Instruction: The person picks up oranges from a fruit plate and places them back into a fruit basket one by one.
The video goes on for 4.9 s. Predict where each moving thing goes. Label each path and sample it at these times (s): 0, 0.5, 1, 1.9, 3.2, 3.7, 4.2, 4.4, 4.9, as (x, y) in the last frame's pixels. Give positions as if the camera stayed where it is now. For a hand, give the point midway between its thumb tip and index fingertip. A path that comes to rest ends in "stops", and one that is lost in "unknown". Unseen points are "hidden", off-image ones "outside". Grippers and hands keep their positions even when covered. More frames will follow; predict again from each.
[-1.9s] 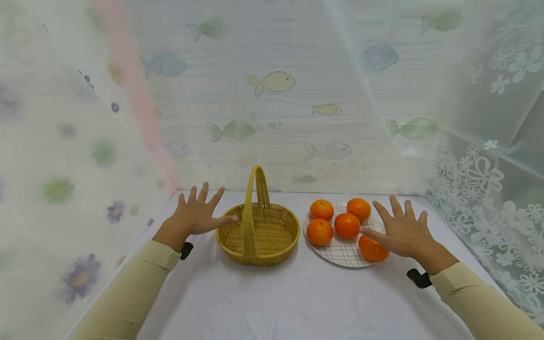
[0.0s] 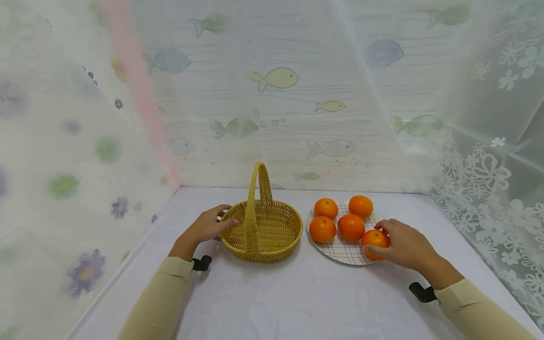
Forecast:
orange: (376, 245) (375, 245) (372, 240) (355, 233) (303, 224) (291, 226) (278, 229) (275, 234) (268, 238)
left hand: (233, 213) (227, 217) stops
right hand: (368, 240) (367, 240) (363, 235) (346, 226) (297, 222) (284, 224) (272, 228) (267, 233) (261, 237)

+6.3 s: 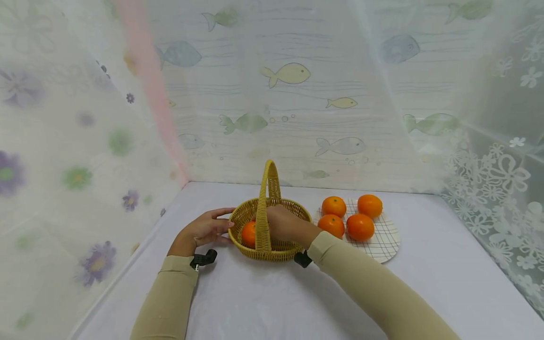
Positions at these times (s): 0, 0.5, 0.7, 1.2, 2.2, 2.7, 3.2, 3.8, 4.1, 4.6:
right hand: (252, 227) (256, 230) (260, 229) (285, 218) (327, 222) (329, 227) (329, 226) (328, 225) (328, 224) (325, 221)

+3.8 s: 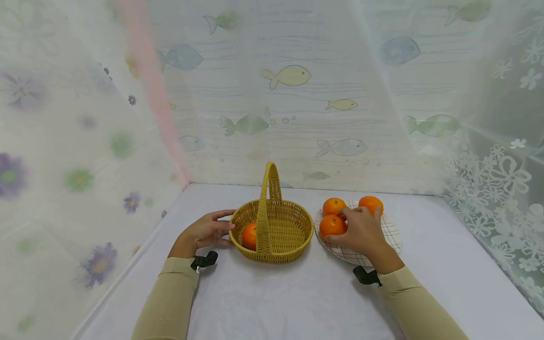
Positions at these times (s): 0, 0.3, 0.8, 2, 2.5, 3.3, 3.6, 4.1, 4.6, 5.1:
orange: (332, 229) (332, 225) (330, 223) (310, 220) (302, 223) (291, 226) (288, 230) (282, 235) (279, 237) (275, 237)
right hand: (329, 226) (329, 225) (326, 223) (306, 220) (297, 221) (288, 226) (284, 230) (279, 234) (276, 236) (274, 239)

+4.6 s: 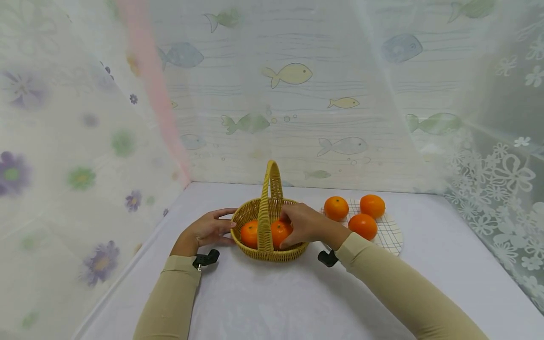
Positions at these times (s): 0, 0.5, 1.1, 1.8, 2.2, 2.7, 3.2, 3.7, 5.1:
right hand: (278, 235) (276, 237) (276, 236) (281, 236) (290, 226) (309, 215) (322, 207) (336, 202) (334, 211)

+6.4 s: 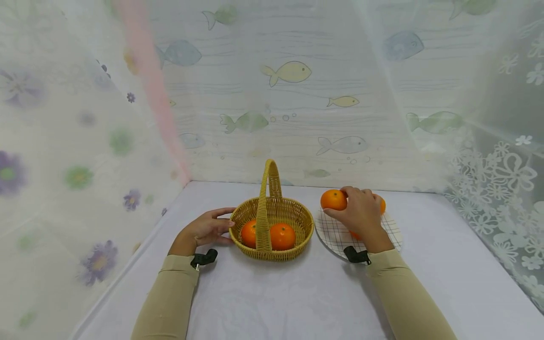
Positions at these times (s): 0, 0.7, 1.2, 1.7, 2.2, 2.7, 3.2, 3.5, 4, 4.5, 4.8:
orange: (334, 201) (327, 205) (318, 204) (307, 205) (299, 205) (292, 205) (287, 209) (287, 209) (282, 210) (279, 212) (278, 213)
right hand: (330, 201) (323, 206) (315, 204) (303, 205) (294, 206) (288, 207) (284, 210) (284, 210) (280, 211) (278, 214) (277, 215)

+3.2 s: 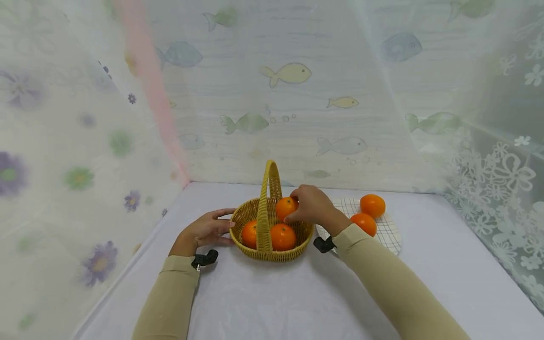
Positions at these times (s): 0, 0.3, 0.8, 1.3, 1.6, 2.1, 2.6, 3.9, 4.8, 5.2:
right hand: (284, 211) (284, 211) (280, 212) (278, 215) (277, 216) (277, 216) (278, 213) (304, 208) (341, 214) (349, 217)

